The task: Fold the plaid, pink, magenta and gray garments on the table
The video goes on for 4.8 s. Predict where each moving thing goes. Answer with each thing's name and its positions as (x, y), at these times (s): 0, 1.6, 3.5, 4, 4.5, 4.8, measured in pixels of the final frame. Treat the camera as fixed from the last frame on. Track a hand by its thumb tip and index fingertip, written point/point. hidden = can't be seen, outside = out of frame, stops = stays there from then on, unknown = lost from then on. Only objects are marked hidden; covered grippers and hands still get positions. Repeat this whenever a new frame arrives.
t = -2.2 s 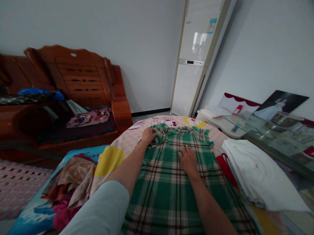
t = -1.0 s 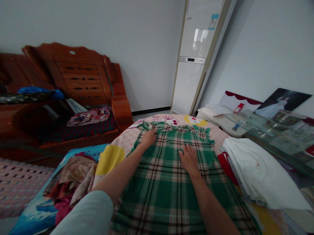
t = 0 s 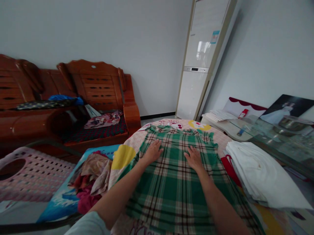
green plaid garment: (178, 170) (180, 172) (190, 173) (193, 173) stops
left hand: (161, 148)/(161, 141) (137, 153)/(135, 152) (155, 137)/(156, 135) (169, 133)/(171, 131) (176, 134)/(179, 133) (180, 139)/(183, 136)
right hand: (186, 153)/(187, 148) (185, 177)/(183, 179) (168, 179)/(172, 191) (175, 197)/(178, 193) (182, 205)/(181, 200) (187, 207)/(182, 201)

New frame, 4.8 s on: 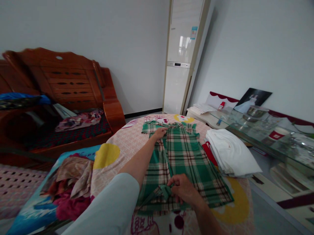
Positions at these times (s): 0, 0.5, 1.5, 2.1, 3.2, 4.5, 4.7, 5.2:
green plaid garment: (179, 162) (180, 160) (176, 160) (174, 158) (177, 161) (177, 162) (175, 160) (172, 158)
left hand: (165, 132)/(168, 129) (157, 152)/(161, 143) (165, 162)/(164, 150) unknown
right hand: (172, 191)/(168, 186) (166, 190)/(167, 185) (166, 139)/(165, 141) (162, 134)/(161, 134) (170, 139)/(169, 138) (210, 170)/(210, 171) (206, 168)/(204, 169) (201, 172)/(198, 171)

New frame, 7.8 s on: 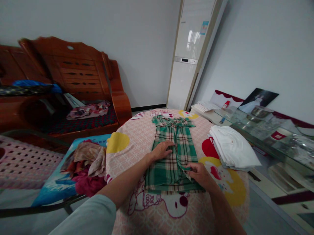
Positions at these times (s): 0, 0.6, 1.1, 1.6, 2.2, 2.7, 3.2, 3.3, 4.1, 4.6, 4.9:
left hand: (172, 152)/(176, 146) (186, 165)/(183, 166) (178, 174)/(183, 176) (180, 174)/(183, 174) (178, 187)/(187, 171) (178, 146)/(180, 140) (177, 135)/(179, 130) (176, 136)/(178, 130) (178, 155)/(180, 151) (175, 189)/(173, 183) (176, 183)/(174, 182)
right hand: (188, 172)/(184, 172) (191, 172)/(189, 166) (183, 182)/(180, 184) (182, 180)/(181, 182) (182, 188)/(186, 192) (182, 178)/(180, 179) (185, 178)/(183, 179) (185, 178)/(183, 179) (179, 189)/(177, 185) (178, 186)/(176, 185) (183, 184)/(179, 183)

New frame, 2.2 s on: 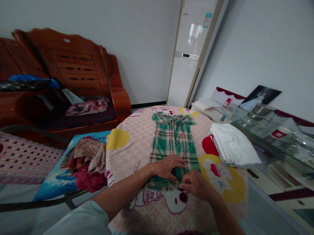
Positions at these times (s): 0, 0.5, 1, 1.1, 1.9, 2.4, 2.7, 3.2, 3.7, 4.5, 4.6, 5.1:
green plaid garment: (174, 147) (174, 150) (174, 149) (174, 149) (173, 149) (174, 147) (174, 146) (173, 139) (174, 135) stops
left hand: (177, 184)/(187, 169) (178, 144)/(180, 138) (177, 133)/(180, 128) (176, 134)/(179, 128) (178, 153)/(180, 148) (174, 186)/(173, 181) (176, 181)/(174, 179) (170, 157)/(172, 159) (169, 133)/(171, 136) (165, 127)/(165, 122) (163, 131)/(164, 123) (159, 123)/(158, 124)
right hand: (182, 185)/(185, 189) (181, 176)/(180, 177) (185, 176)/(182, 177) (185, 176)/(183, 177) (179, 186)/(177, 182) (178, 183)/(175, 182) (183, 182)/(179, 181) (184, 156)/(179, 156) (182, 135)/(178, 134) (182, 130)/(182, 127) (182, 132)/(184, 128) (189, 129)/(189, 130)

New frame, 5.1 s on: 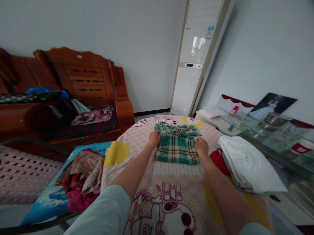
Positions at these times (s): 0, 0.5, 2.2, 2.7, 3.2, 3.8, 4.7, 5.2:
green plaid garment: (178, 145) (177, 146) (175, 157) (174, 160) (177, 186) (177, 169) (173, 170) (172, 170)
left hand: (161, 135)/(161, 136) (160, 146)/(157, 146) unknown
right hand: (195, 141)/(195, 143) (193, 153)/(195, 154) (182, 158)/(178, 158) (183, 158)/(179, 158) (183, 158)/(180, 158) (193, 142)/(190, 141) (169, 135)/(166, 131) (164, 131)/(162, 126)

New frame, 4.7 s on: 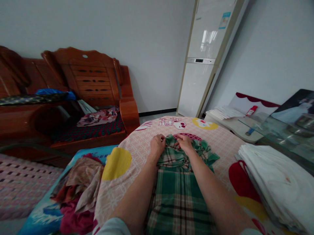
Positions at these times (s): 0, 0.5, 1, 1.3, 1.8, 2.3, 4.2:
left hand: (164, 140)/(165, 140) (160, 138)/(164, 136) (162, 141)/(164, 135) (159, 142)/(164, 135) (161, 141)/(164, 135) (161, 138)/(163, 132) unknown
right hand: (177, 139)/(173, 136) (172, 136)/(169, 129) (206, 147)/(206, 145) (221, 150)/(220, 149) (200, 146)/(197, 147) (201, 137)/(198, 135) (183, 160)/(182, 155)

